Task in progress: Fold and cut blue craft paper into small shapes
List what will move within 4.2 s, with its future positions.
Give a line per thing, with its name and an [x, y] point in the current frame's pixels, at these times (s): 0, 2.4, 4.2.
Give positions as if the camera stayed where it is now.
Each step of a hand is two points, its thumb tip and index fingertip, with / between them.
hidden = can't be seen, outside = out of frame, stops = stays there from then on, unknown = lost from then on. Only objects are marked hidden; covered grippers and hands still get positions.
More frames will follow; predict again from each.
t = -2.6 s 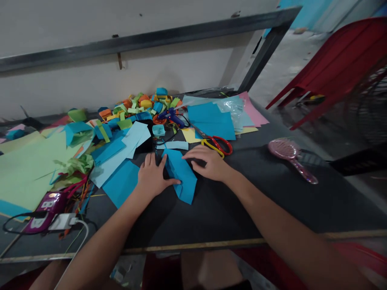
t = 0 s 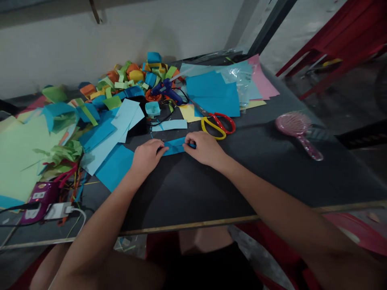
right hand: [185, 145]/[187, 147] [169, 162]/[156, 155] [196, 145]/[170, 158]

